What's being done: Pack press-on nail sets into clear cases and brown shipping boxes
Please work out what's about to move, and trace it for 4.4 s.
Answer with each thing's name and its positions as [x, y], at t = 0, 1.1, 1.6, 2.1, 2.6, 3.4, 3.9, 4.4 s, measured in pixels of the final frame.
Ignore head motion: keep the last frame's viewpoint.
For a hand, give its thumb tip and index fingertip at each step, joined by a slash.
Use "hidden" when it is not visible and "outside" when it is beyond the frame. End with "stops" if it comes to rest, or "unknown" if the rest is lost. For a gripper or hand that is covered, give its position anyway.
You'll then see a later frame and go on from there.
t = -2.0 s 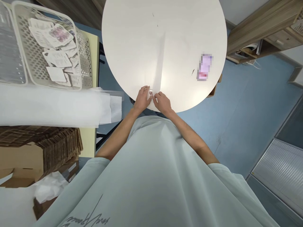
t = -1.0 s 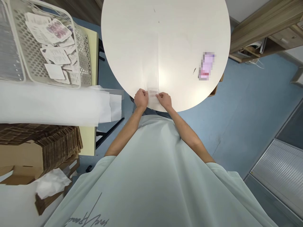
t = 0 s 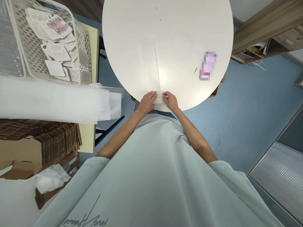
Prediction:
white foam wrap sheet: [151, 71] [146, 69] [147, 71] [150, 78] [150, 78] [150, 89] [150, 85] [150, 89]
left hand: [153, 104]/[158, 94] [149, 90]/[146, 88] [153, 91]/[154, 82] [151, 98]/[151, 93] [150, 87]/[147, 82] [152, 101]/[150, 94] [149, 90]/[145, 92] [147, 94]/[143, 94]
right hand: [163, 96]/[161, 97] [157, 88]/[159, 88] [157, 94]/[151, 85] [157, 97]/[156, 93] [155, 86]/[153, 79] [154, 101]/[154, 95] [153, 82]/[154, 78] [156, 91]/[156, 90]

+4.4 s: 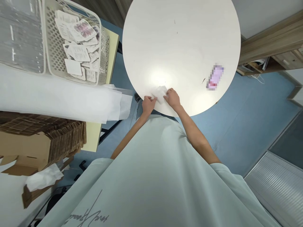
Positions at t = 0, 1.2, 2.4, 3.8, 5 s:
white foam wrap sheet: [159, 94] [143, 81] stops
brown cardboard shipping box: [23, 150] [23, 150] [11, 141] [12, 140] [174, 74]
left hand: [156, 98]/[152, 98] [129, 91]/[132, 89] [54, 144]/[50, 142] [13, 164]/[20, 154] [170, 101]/[178, 100]
right hand: [164, 96]/[165, 95] [151, 88]/[151, 90] [109, 121]/[116, 120] [69, 146]/[71, 144] [193, 95]/[193, 101]

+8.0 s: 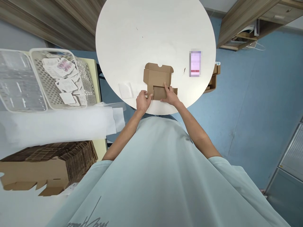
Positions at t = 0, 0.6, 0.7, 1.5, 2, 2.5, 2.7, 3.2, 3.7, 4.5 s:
white foam wrap sheet: [126, 90] [126, 90] [126, 90] [126, 90] [126, 90] [126, 90] [127, 90] [149, 95] [159, 92] [159, 94]
left hand: [151, 95]/[148, 93] [149, 96]/[149, 96] [149, 96]/[149, 96] [148, 98]/[149, 99] [151, 99]/[150, 101] [128, 93]/[121, 91] [128, 93]/[122, 92] [145, 96]/[137, 98] [155, 95]/[155, 96] [148, 82]/[144, 79]
right hand: [160, 102]/[164, 81] [163, 97]/[167, 82] [170, 93]/[173, 85] [168, 93]/[168, 95] [170, 93]/[170, 95] [175, 94]/[175, 98] [172, 94]/[173, 98] [153, 91]/[154, 96] [164, 92]/[166, 98] [171, 82]/[172, 86]

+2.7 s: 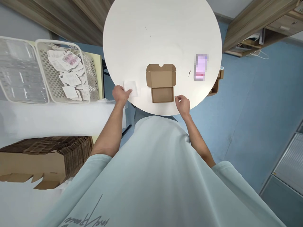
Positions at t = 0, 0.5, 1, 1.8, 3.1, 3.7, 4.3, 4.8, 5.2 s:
white foam wrap sheet: [130, 88] [153, 95] [163, 93] [162, 95] hidden hidden hidden hidden hidden
brown cardboard shipping box: [161, 84] [161, 84] [161, 84] [165, 82] [163, 90] [163, 93] [163, 95] [164, 93] [168, 95]
left hand: [131, 91]/[125, 90] [149, 96]/[141, 97] [159, 96]/[158, 96] [153, 82]/[149, 78] [158, 94]/[154, 84] [151, 102]/[155, 97] [152, 103]/[155, 102] [154, 99]/[154, 97] [156, 96]/[156, 99]
right hand: [175, 96]/[175, 100] [157, 92]/[158, 96] [168, 93]/[169, 99] [175, 84]/[176, 88] [172, 97]/[172, 87] [173, 104]/[172, 102] [172, 103]/[170, 105] [172, 101]/[171, 99] [178, 95]/[176, 97]

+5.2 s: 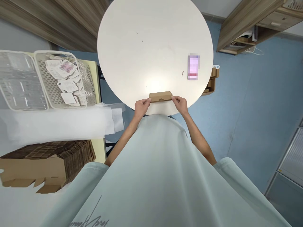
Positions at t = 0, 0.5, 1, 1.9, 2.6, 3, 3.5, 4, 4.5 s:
brown cardboard shipping box: [160, 96] [161, 95] [160, 94] [166, 117] [198, 129] [228, 122] [235, 106] [236, 82] [212, 79]
left hand: [151, 98]/[151, 101] [152, 96]/[151, 93] [151, 93]/[150, 92] [162, 121]/[158, 118] [186, 131]/[183, 126] [213, 124]/[208, 120] [218, 109]/[216, 106] [223, 91]/[220, 88] [209, 87]/[209, 86]
right hand: [171, 95]/[170, 98] [171, 93]/[170, 90] [171, 90]/[169, 88] [172, 118]/[176, 116] [207, 138]/[206, 130] [239, 131]/[233, 125] [245, 112]/[237, 110] [234, 88]/[235, 90] [208, 84]/[211, 84]

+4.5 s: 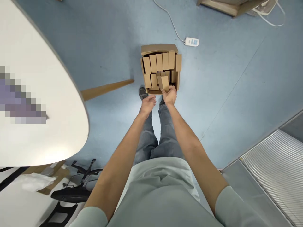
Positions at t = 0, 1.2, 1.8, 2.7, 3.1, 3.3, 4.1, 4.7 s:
left hand: [155, 100]/[156, 97] [156, 105]/[156, 101] [136, 217]/[142, 169] outside outside outside outside unknown
right hand: [162, 89]/[167, 88] [162, 101]/[162, 100] [160, 167]/[163, 146] outside outside unknown

